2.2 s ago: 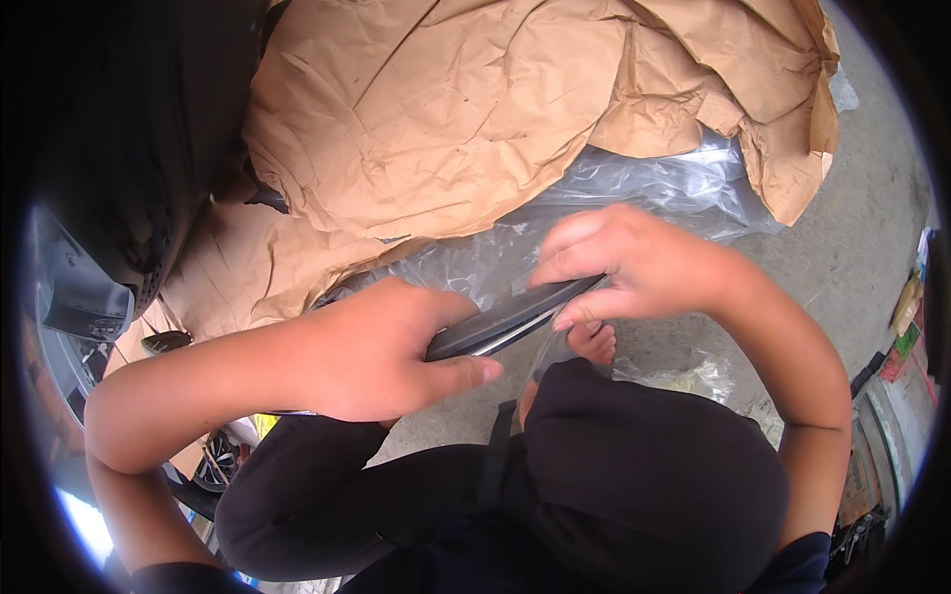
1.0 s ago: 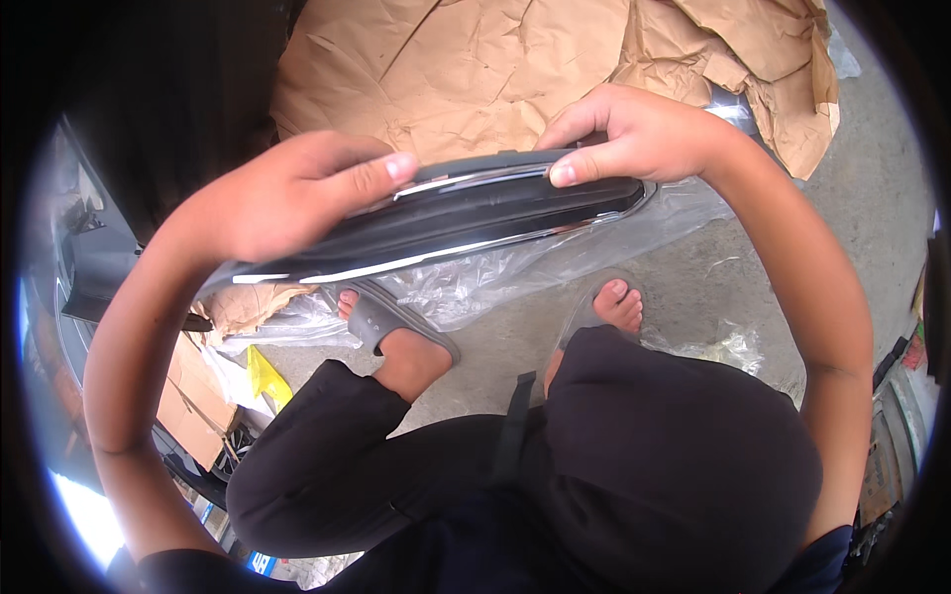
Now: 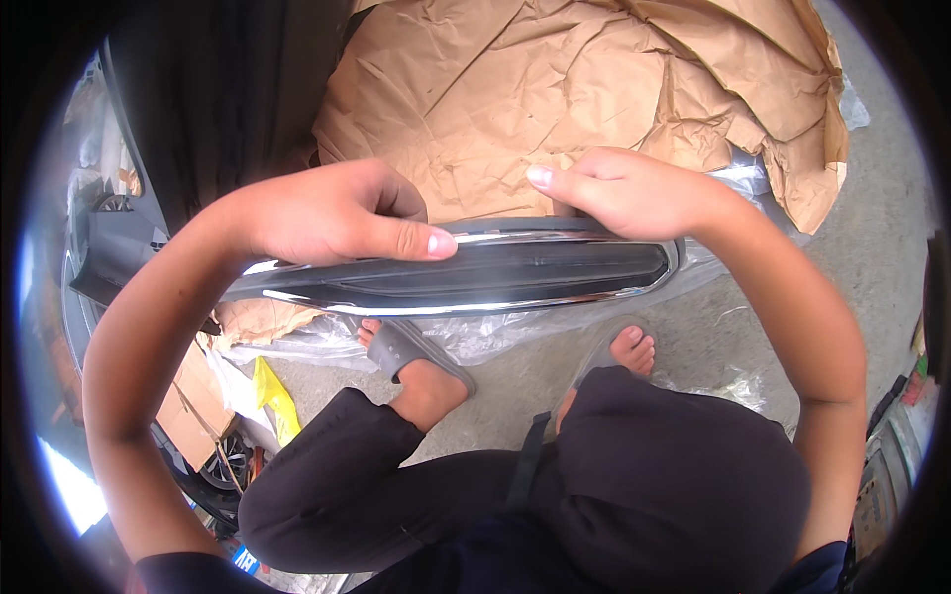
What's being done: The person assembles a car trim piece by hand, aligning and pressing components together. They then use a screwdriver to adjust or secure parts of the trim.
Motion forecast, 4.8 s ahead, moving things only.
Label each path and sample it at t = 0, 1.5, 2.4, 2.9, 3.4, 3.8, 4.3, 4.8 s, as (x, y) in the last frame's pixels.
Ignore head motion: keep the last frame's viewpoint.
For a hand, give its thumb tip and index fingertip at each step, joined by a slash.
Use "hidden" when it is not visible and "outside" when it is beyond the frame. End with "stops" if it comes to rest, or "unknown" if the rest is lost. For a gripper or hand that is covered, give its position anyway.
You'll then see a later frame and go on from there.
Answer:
long black bumper trim with chrome edging: (446, 275) (488, 288) (392, 285) (332, 263) (358, 242) (467, 222) (468, 166) (469, 191)
left hand: (461, 252)/(401, 260) (462, 289)/(464, 273) (434, 295)/(439, 248) (300, 352)/(351, 219) (335, 348)/(402, 206) (462, 297)/(454, 159) (511, 213)/(453, 112) (386, 107)/(439, 109)
right hand: (531, 182)/(569, 227) (597, 267)/(589, 255) (586, 210)/(579, 178) (562, 146)/(570, 89) (530, 67)/outside (550, 65)/outside outside outside

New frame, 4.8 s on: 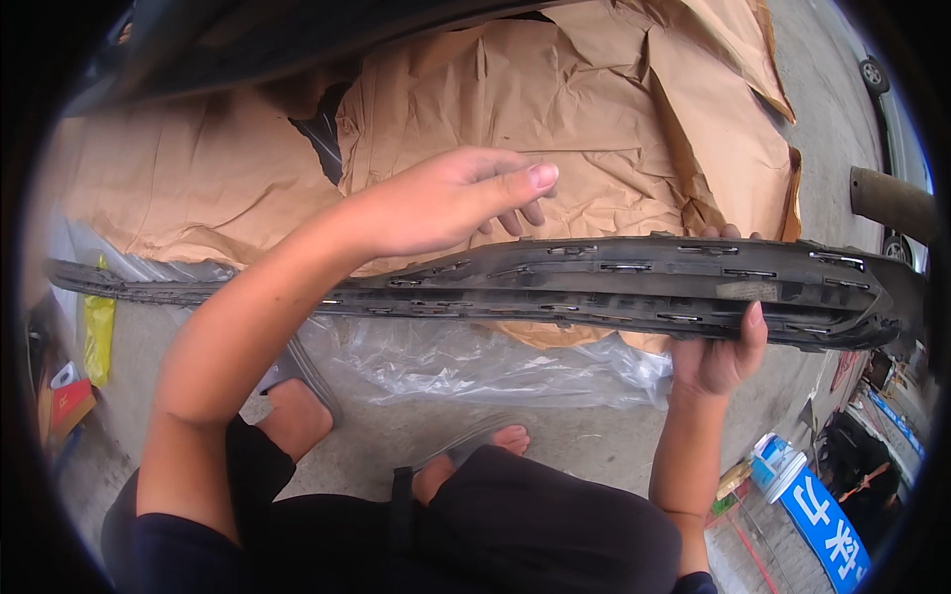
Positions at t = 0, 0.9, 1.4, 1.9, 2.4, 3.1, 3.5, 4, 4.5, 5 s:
long black bumper trim with chrome edging: (505, 282) (545, 304) (590, 303) (605, 306) (616, 308) (640, 305) (647, 326) (616, 315) (651, 303) (566, 314)
left hand: (554, 183)/(543, 193) (583, 297)/(578, 283) (580, 326)/(582, 299) (585, 338)/(597, 298) (584, 332)/(611, 309) (580, 331)/(607, 289) (580, 346)/(635, 290) (587, 344)/(631, 307) (591, 329)/(605, 294) (608, 338)/(609, 301)
right hand: (759, 309)/(743, 227) (730, 305)/(724, 244) (722, 315)/(721, 251) (691, 336)/(704, 292) (686, 347)/(694, 316) (626, 359)/(645, 310) (595, 354)/(614, 316) (601, 341)/(605, 311) (607, 316)/(605, 307) (618, 315)/(610, 315)

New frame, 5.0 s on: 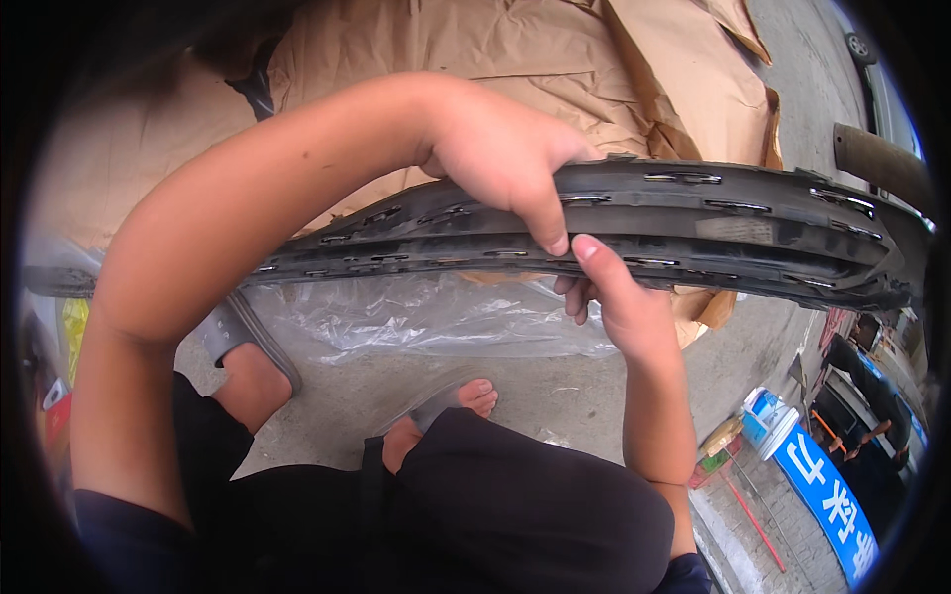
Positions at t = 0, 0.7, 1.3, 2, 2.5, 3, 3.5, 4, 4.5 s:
long black bumper trim with chrome edging: (513, 238) (487, 235) (527, 231) (554, 236) (588, 249) (602, 270) (595, 272) (554, 250) (547, 253)
left hand: (560, 257)/(564, 222) (583, 265)/(596, 236) (562, 247)/(564, 203) (529, 253)/(548, 192) (600, 179)/(577, 176) (606, 195)/(583, 198) (584, 189)/(572, 210) (569, 178)/(547, 153) (479, 299)/(518, 236)
right hand: (574, 236)/(567, 240) (603, 243)/(585, 235) (601, 260)/(572, 230) (598, 183)/(533, 150) (666, 249)/(624, 184) (671, 289)/(639, 205) (666, 287)/(646, 210) (672, 230)/(643, 168) (711, 199)/(650, 162)

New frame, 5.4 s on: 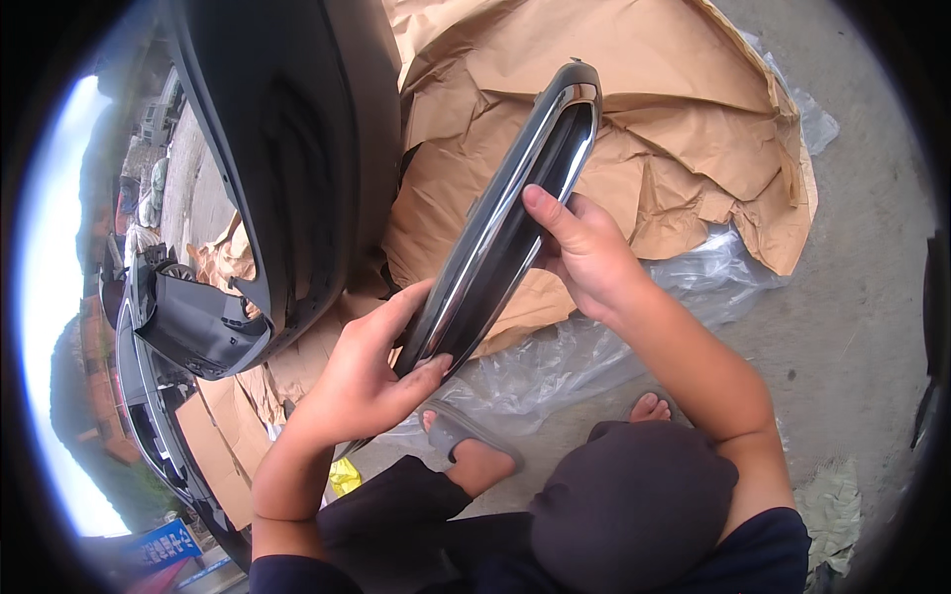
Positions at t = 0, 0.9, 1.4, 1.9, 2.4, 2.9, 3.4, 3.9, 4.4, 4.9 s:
long black bumper trim with chrome edging: (468, 290) (403, 258) (393, 248) (407, 272) (495, 331) (423, 299) (388, 251) (373, 267) (397, 272) (407, 288)
left hand: (445, 363)/(442, 281) (310, 300)/(348, 236) (285, 266)/(337, 216) (324, 318)/(365, 244) (435, 420)/(453, 344) (347, 367)/(350, 286) (294, 243)/(303, 211) (292, 258)/(318, 211) (304, 273)/(312, 227) (313, 305)/(311, 260)
right hand: (531, 182)/(512, 200) (557, 209)/(496, 228) (558, 250)/(484, 255) (575, 261)/(508, 254) (590, 273)/(542, 267) (563, 245)/(511, 258) (555, 290)/(476, 281) (567, 314)/(496, 264) (574, 329)/(492, 291) (589, 357)/(493, 296)

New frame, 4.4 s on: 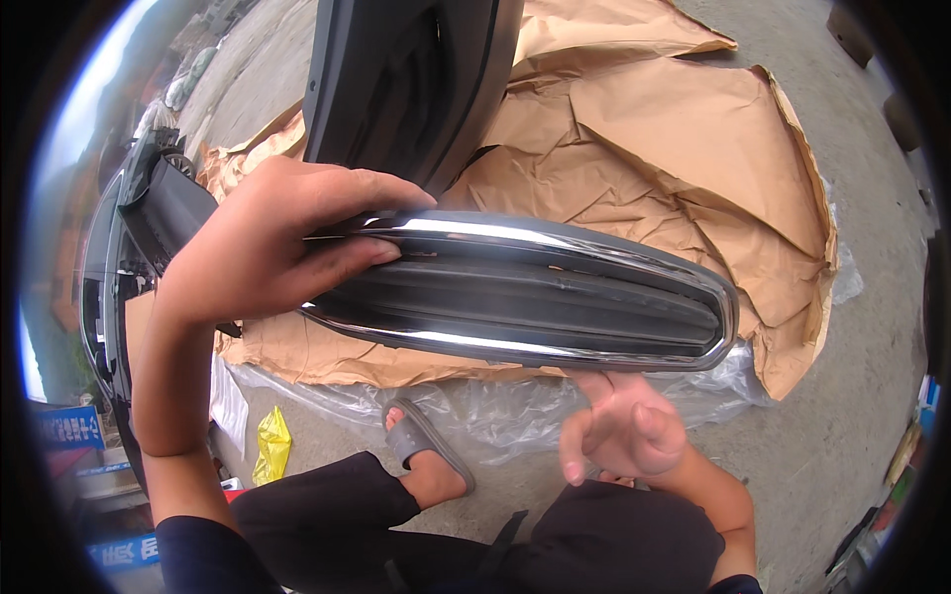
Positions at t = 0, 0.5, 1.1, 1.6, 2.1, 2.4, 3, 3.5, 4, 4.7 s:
long black bumper trim with chrome edging: (498, 294) (496, 308) (484, 341) (541, 367) (611, 353) (653, 371) (705, 411) (689, 411) (697, 359) (723, 353)
left hand: (384, 248)/(422, 201) (384, 293)/(408, 241) (383, 374)/(419, 303) (501, 452)/(537, 378) (569, 422)/(585, 373) (588, 385)/(581, 309) (581, 399)/(584, 364) (578, 398)/(583, 362) (578, 373)/(581, 319) (575, 373)/(560, 301)
right hand: (646, 410)/(561, 340) (656, 441)/(560, 346) (663, 408)/(567, 340) (677, 304)/(596, 305) (701, 285)/(631, 251) (721, 321)/(625, 262) (668, 348)/(619, 303) (682, 338)/(613, 276) (670, 363)/(653, 321) (627, 389)/(634, 343)

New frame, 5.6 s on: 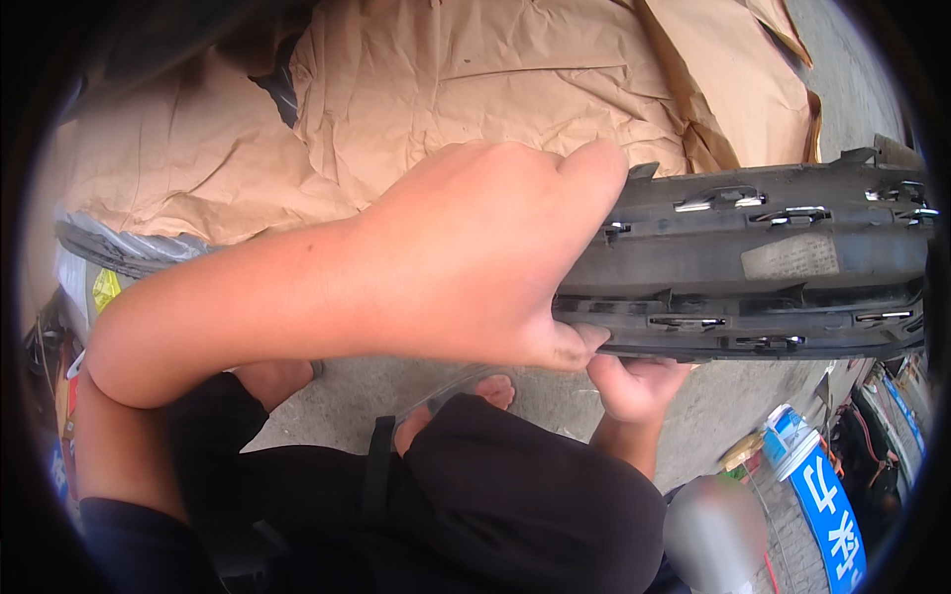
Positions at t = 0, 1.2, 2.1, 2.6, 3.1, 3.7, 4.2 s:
long black bumper trim with chrome edging: (617, 275) (526, 56) (204, 217) (244, 166) (414, 122) stops
screwdriver with green and yellow handle: hidden hidden (173, 456) (200, 418) (207, 383) (347, 119) (708, 152)
left hand: (570, 319)/(567, 205) (495, 7)/(519, 24) (248, 497)/(243, 492) (195, 413)/(191, 421) (184, 422)/(194, 425) (257, 304)/(210, 217) (381, 187)/(395, 123)
right hand: (579, 349)/(628, 294) (382, 477)/(390, 477) (386, 218)/(364, 213) (508, 209)/(530, 175) (810, 513)/(817, 499) (372, 324)/(356, 255) (656, 160)/(649, 151)

